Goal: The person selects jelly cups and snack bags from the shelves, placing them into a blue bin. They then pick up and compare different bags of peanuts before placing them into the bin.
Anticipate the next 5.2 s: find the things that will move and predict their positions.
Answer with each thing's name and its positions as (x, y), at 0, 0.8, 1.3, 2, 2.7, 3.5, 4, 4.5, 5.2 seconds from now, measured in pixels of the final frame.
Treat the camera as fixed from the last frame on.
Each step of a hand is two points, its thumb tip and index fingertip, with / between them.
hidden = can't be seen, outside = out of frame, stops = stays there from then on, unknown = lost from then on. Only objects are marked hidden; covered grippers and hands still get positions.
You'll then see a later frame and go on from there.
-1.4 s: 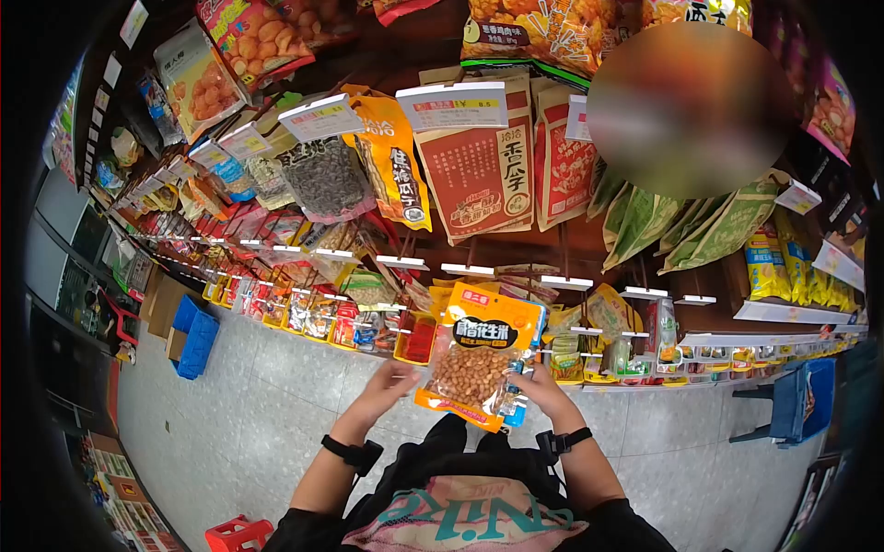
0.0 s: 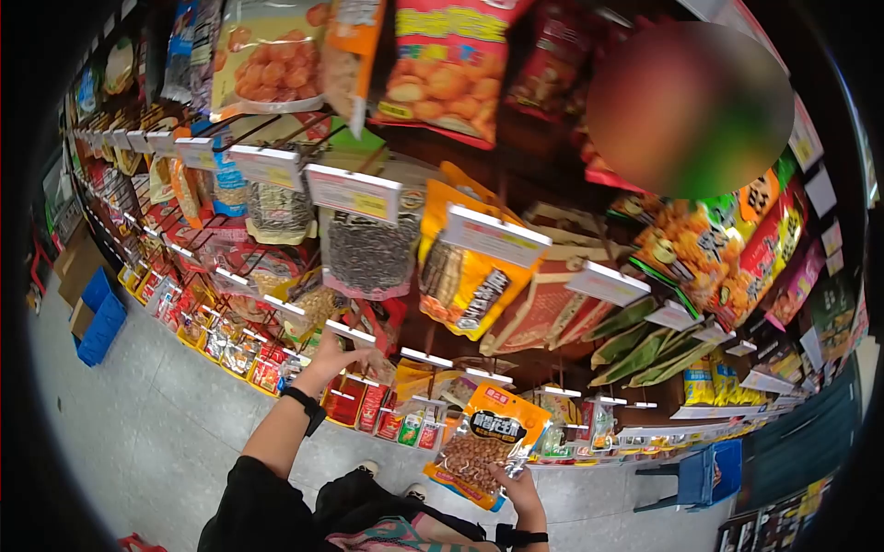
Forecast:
orange peanut bag bunched with a blue packet: (486, 444) (453, 447) (446, 449) (451, 452) (449, 449) (450, 450) (450, 450) (447, 445) (437, 436)
red peanut bag: (378, 320) (379, 322) (368, 318) (364, 352) (349, 382) (349, 379) (350, 369) (348, 379) (341, 382)
left hand: (363, 355)/(343, 319) (361, 338)/(346, 315) (363, 343)/(366, 319) (351, 358)/(354, 348) (333, 393)/(339, 378) (333, 395)/(337, 376) (335, 385)/(338, 368) (325, 390)/(333, 371) (321, 391)/(328, 378)
right hand: (495, 467)/(496, 459) (453, 475)/(460, 467) (443, 477)/(451, 467) (449, 478)/(456, 471) (447, 474)/(452, 468) (448, 475)/(452, 468) (449, 475)/(454, 468) (446, 470)/(451, 464) (435, 465)/(441, 457)

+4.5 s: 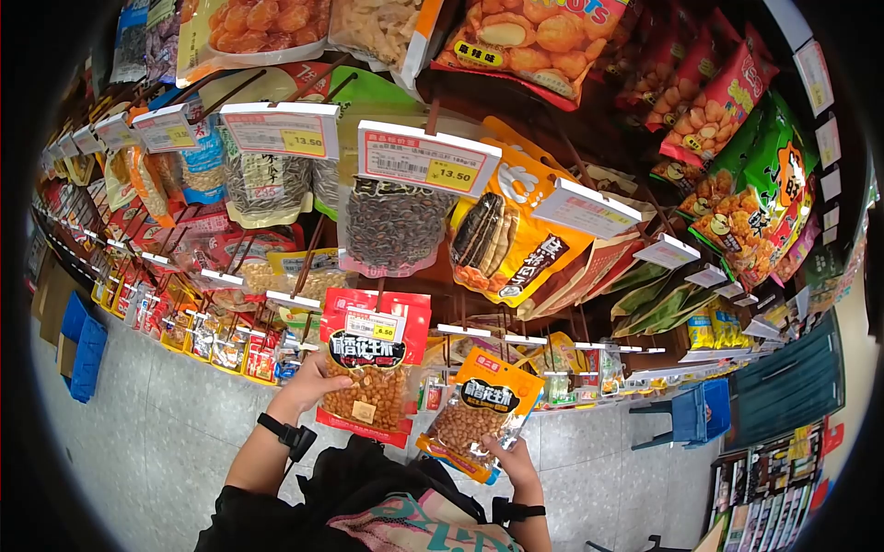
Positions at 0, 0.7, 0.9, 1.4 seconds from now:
orange peanut bag bunched with a blue packet: (481, 414) (470, 407) (446, 392) (433, 388)
left hand: (350, 383)/(353, 360) (352, 388)/(353, 371) (353, 387)/(357, 376) (351, 405)/(339, 367)
right hand: (486, 440)/(486, 432) (475, 437)/(475, 427) (444, 416)/(446, 403) (414, 412)/(414, 394)

